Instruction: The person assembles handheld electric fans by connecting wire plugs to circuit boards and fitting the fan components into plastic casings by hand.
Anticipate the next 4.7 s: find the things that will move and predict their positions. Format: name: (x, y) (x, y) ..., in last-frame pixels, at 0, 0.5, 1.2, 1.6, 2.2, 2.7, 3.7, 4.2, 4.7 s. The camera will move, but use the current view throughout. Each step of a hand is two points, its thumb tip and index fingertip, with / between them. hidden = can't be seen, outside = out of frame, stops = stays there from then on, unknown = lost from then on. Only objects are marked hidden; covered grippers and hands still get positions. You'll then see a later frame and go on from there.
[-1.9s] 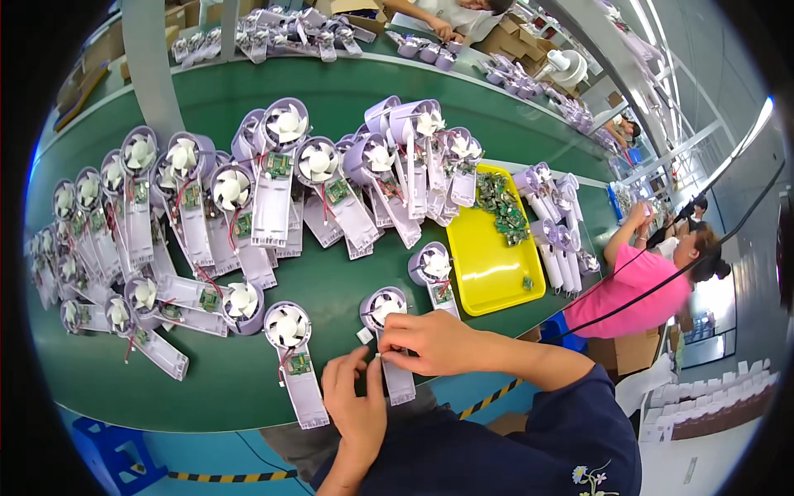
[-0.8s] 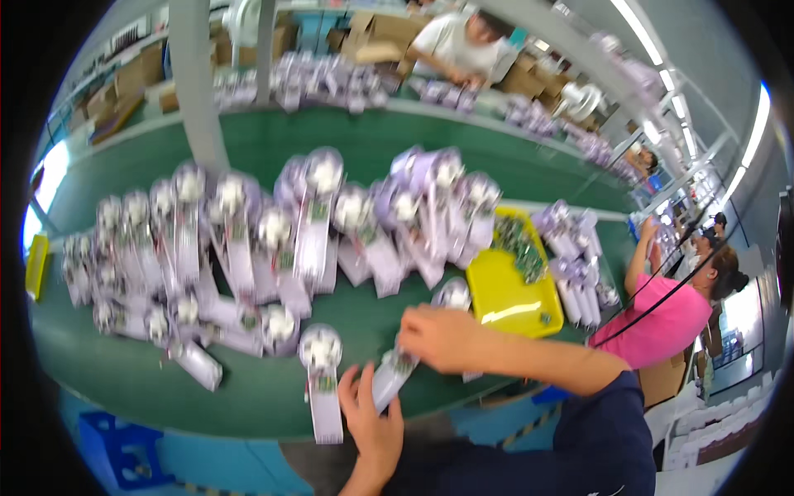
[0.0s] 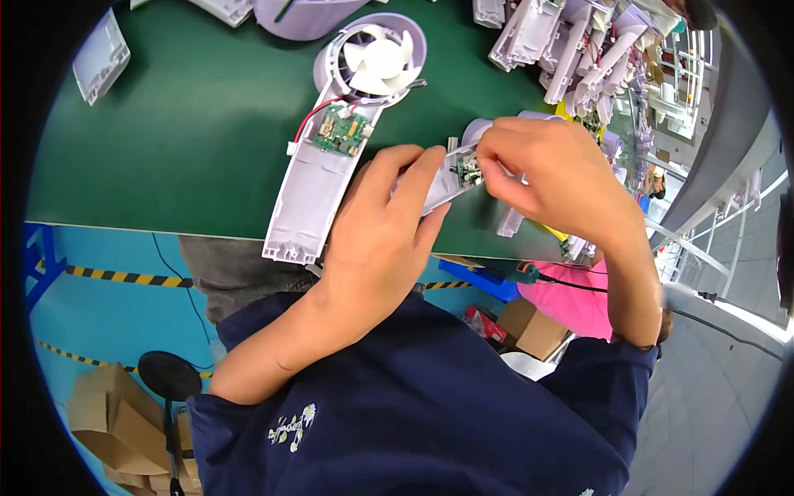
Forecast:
lilac handheld fan with open casing: (462, 170) (460, 170) (464, 166) (483, 174) (503, 171) (500, 164) (518, 163) (518, 147) (518, 147)
left hand: (433, 206)/(441, 152) (439, 208)/(445, 153) (441, 201)/(442, 151) (445, 186)/(429, 153) (448, 206)/(433, 204) (443, 210)/(432, 204) (453, 173)/(437, 169) (264, 177)/(244, 106) (308, 148)/(316, 105)
right hand: (492, 165)/(504, 163) (492, 164)/(494, 158) (505, 149)/(508, 137) (486, 198)/(477, 186) (454, 206)/(446, 190) (440, 213)/(437, 201) (484, 221)/(493, 197) (415, 225)/(425, 178) (338, 133)/(344, 91)

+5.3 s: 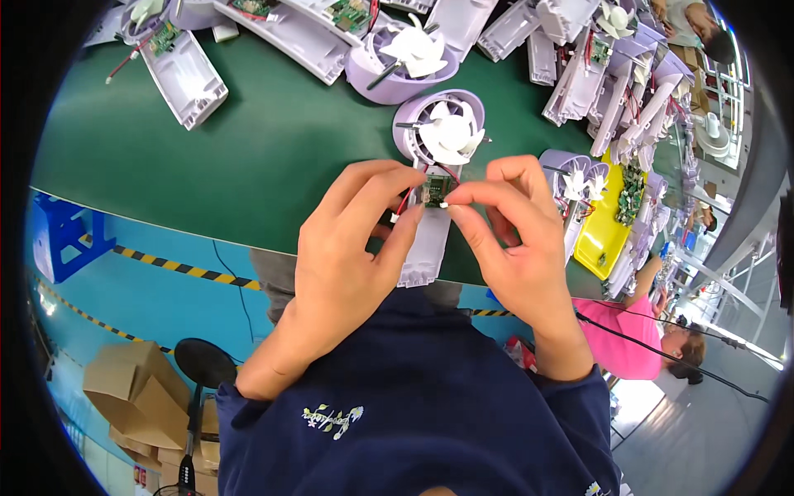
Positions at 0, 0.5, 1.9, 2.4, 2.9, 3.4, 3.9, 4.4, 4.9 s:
lilac handheld fan with open casing: (435, 186) (440, 188) (466, 162) (470, 156) (470, 158) (470, 160) (472, 161) (469, 165) (466, 166)
left hand: (414, 209)/(419, 174) (413, 215)/(425, 181) (460, 217)/(461, 178) (461, 215)/(463, 180) (454, 221)/(461, 184) (451, 227)/(460, 182) (451, 227)/(462, 188) (443, 223)/(461, 186) (441, 225)/(460, 189)
right hand: (456, 210)/(457, 195) (461, 211)/(463, 196) (486, 201)/(491, 188) (491, 199)/(499, 192) (487, 202)/(492, 190) (489, 200)/(494, 188) (496, 205)/(496, 197) stops

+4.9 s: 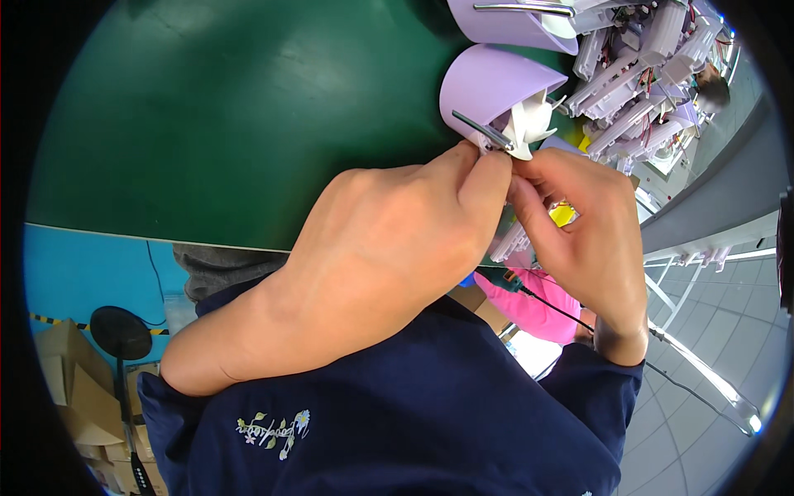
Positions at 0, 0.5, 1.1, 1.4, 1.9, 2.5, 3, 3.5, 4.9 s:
lilac handheld fan with open casing: (496, 136) (496, 135) (498, 135) (501, 141) (421, 113) (374, 112) (409, 113) (439, 135) (435, 126)
left hand: (445, 197)/(484, 162) (447, 191)/(485, 160) (444, 189)/(482, 160) (444, 198)/(486, 167) (368, 111)/(368, 93) (292, 59)/outside (381, 178)/(358, 59) (366, 172)/(439, 92) (375, 169)/(453, 137)
right hand: (514, 187)/(514, 177) (514, 189)/(515, 180) (502, 183)/(509, 171) (501, 190)/(507, 176) (416, 179)/(450, 133) (365, 120)/(379, 107) (400, 150)/(406, 111) (489, 139)/(507, 126) (496, 133)/(510, 114)

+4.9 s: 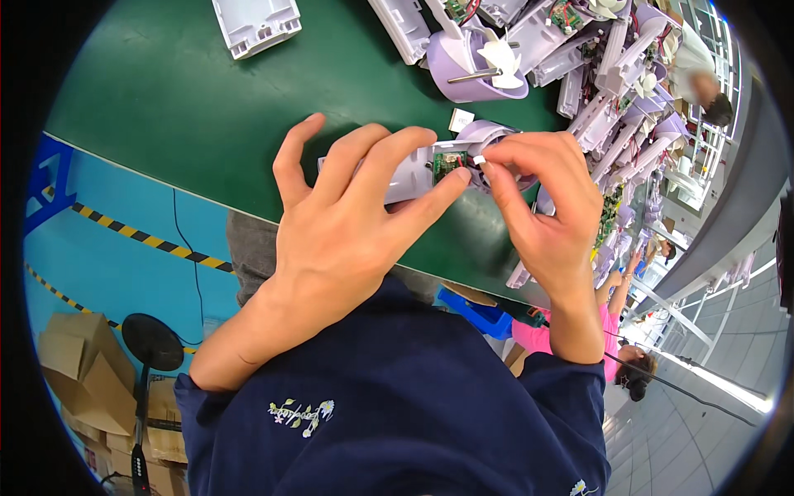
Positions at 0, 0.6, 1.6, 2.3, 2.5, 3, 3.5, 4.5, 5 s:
lilac handheld fan with open casing: (440, 165) (451, 166) (453, 169) (461, 151) (466, 136) (464, 149) (465, 152) (464, 150) (473, 149)
left hand: (401, 197)/(453, 171) (417, 198)/(438, 158) (440, 158)/(427, 150) (412, 168)/(365, 62) (445, 150)/(402, 70) (440, 156)/(429, 106) (449, 158)/(450, 121) (450, 158)/(458, 129) (453, 153)/(461, 133)
right hand: (488, 168)/(491, 150) (483, 170)/(493, 153) (467, 159)/(474, 146) (491, 154)/(495, 142) (492, 143)/(498, 133) (513, 149)/(517, 140) (508, 158)/(516, 154) (503, 158)/(512, 153) (511, 151)/(513, 145)

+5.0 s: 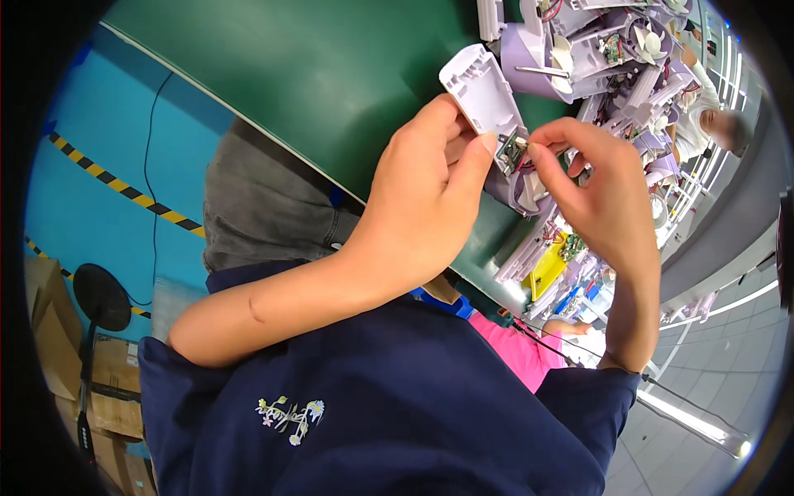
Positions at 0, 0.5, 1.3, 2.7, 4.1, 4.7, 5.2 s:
lilac handheld fan with open casing: (521, 254) (521, 254) (521, 254) (521, 254) (521, 254) (521, 254) (528, 215)
lilac handheld fan with open casing: (504, 139) (499, 143) (454, 178) (383, 175) (481, 174) (488, 175) (494, 171)
lilac handheld fan with open casing: (536, 255) (536, 255) (536, 255) (536, 255) (538, 241) (543, 240) (546, 227)
left hand: (490, 136)/(497, 121) (510, 158)/(488, 111) (480, 188)/(464, 140) (354, 174)/(358, 139) (502, 189)/(501, 184) (500, 196)/(505, 191) (505, 206)/(515, 199)
right hand: (537, 150)/(539, 145) (525, 166)/(521, 145) (501, 185)/(493, 168) (608, 237)/(596, 201) (526, 224)/(540, 221) (508, 219)/(508, 224) (507, 199)/(497, 199)

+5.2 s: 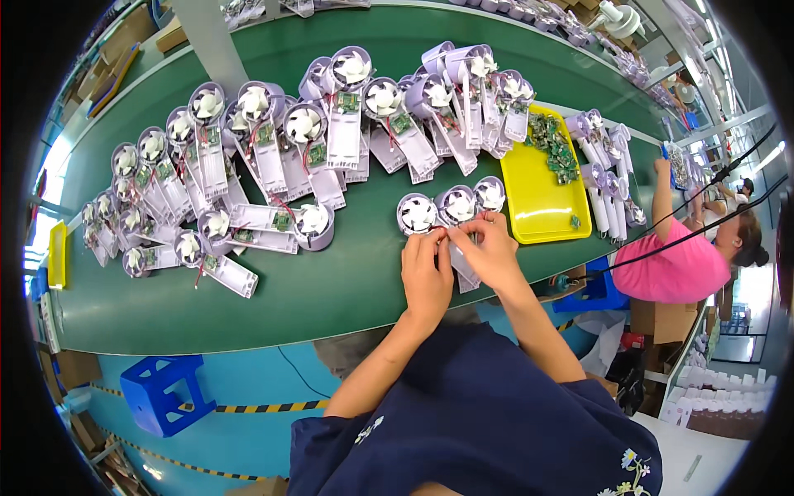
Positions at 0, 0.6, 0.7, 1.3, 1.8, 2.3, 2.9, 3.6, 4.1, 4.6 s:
lilac handheld fan with open casing: (460, 229) (459, 230) (457, 232) (458, 225) (456, 224) (553, 120) (428, 1) outside stops
lilac handheld fan with open casing: (422, 233) (417, 232) (417, 235) (430, 244) (433, 243) (529, 131) (418, 0) (395, 2) stops
lilac handheld fan with open casing: (490, 211) (482, 213) (481, 215) (478, 215) (475, 212) (579, 110) outside outside stops
left hand: (444, 243)/(442, 234) (434, 248)/(432, 236) (438, 250)/(436, 235) (443, 261)/(443, 239) (429, 262)/(437, 251) (329, 273)/(335, 262) (340, 311)/(339, 297) (353, 311)/(345, 299) (356, 315)/(346, 304) (533, 295)/(547, 247)
right hand: (450, 232)/(457, 233) (452, 235)/(459, 238) (447, 232)/(455, 238) (444, 238)/(454, 237) (451, 244)/(456, 235) (549, 129)/(543, 128) outside outside/(416, 1) (427, 6)/(426, 2) outside

